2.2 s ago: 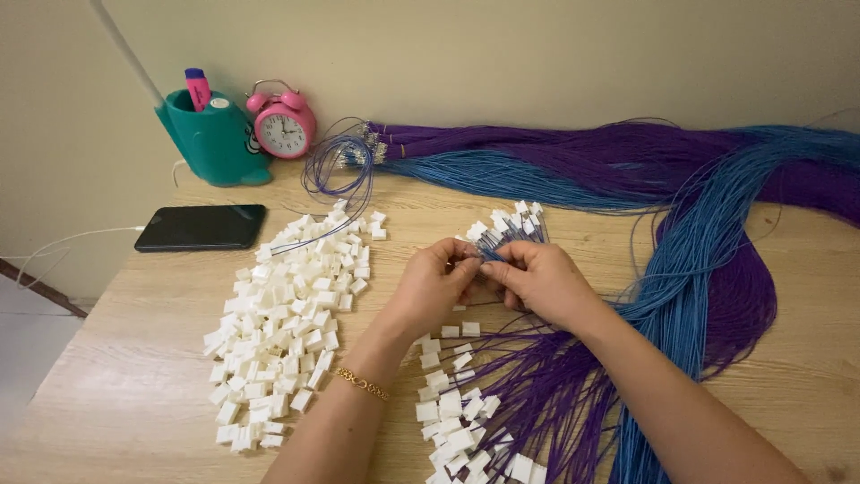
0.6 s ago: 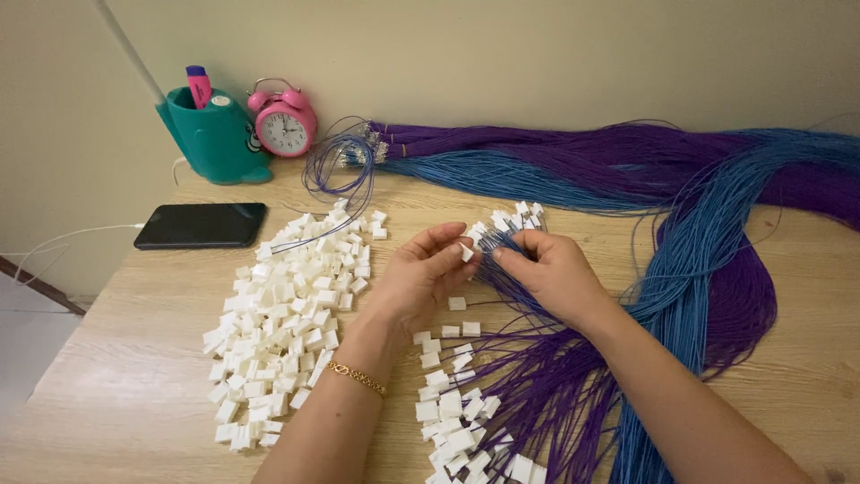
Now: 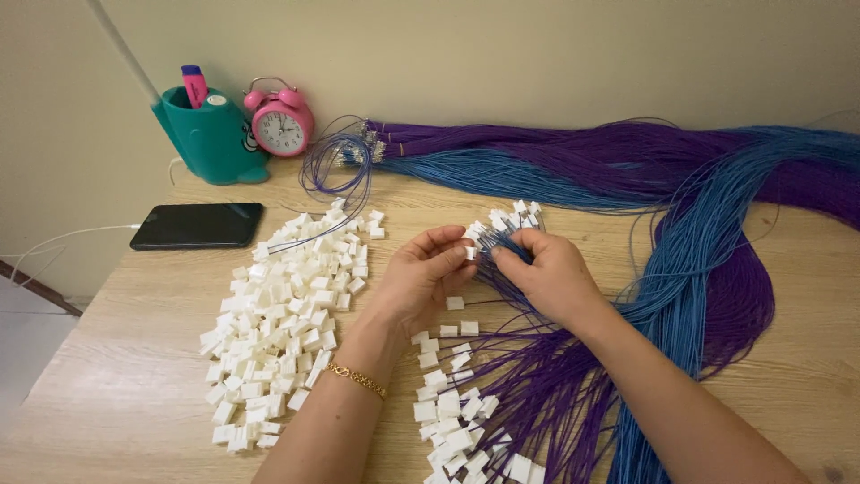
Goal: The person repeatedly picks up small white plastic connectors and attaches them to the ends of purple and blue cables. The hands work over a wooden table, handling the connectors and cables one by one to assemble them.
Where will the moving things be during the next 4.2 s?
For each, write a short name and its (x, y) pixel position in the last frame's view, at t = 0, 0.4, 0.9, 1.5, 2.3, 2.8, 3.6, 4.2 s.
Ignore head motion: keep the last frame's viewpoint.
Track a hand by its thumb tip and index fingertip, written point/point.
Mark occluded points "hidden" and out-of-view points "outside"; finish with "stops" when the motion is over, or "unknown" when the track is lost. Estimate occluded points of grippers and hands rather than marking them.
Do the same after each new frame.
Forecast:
left hand: (464, 252)/(461, 231) (468, 253)/(463, 231) (471, 256)/(465, 235) (473, 255)/(466, 234) (471, 255)/(466, 235) (476, 258)/(469, 236) (480, 262)/(469, 241) (475, 245)/(471, 238)

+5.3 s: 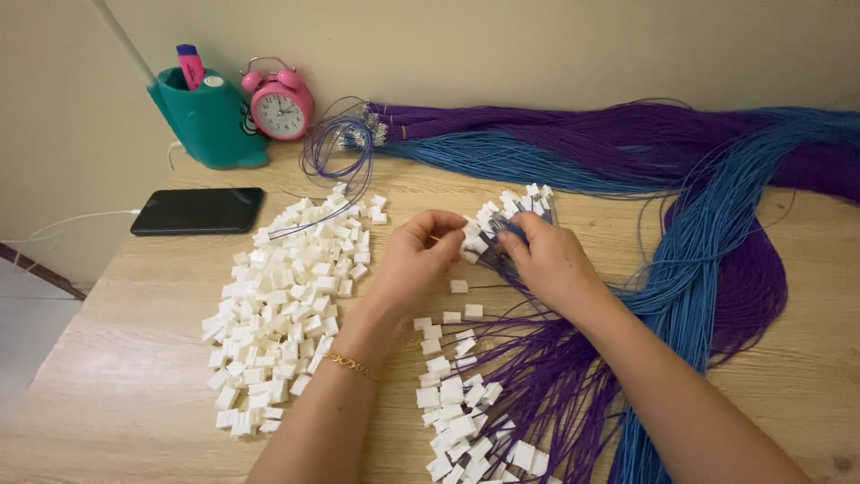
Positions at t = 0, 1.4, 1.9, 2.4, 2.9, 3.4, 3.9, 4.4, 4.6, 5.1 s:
small white plastic connector: (458, 286) (472, 252) stops
left hand: (463, 239)/(466, 229) (468, 256)/(474, 243) (469, 256)/(474, 243) (469, 255)/(473, 242) (468, 256)/(473, 242) (469, 254)/(475, 239) (471, 254)/(476, 240) stops
right hand: (503, 235)/(508, 228) (498, 254)/(506, 255) (502, 251)/(511, 252) (497, 254)/(507, 256) (499, 254)/(508, 256) (492, 257)/(501, 259) (493, 249)/(503, 252) stops

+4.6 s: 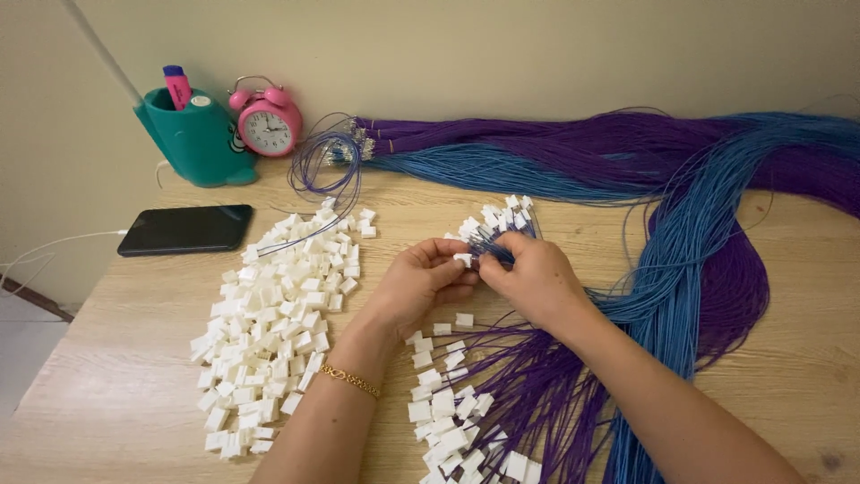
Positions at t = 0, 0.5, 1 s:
small white plastic connector: (462, 259) (465, 261) (448, 247)
right hand: (483, 263)/(491, 264) (478, 261)/(490, 262) (468, 278)/(464, 278)

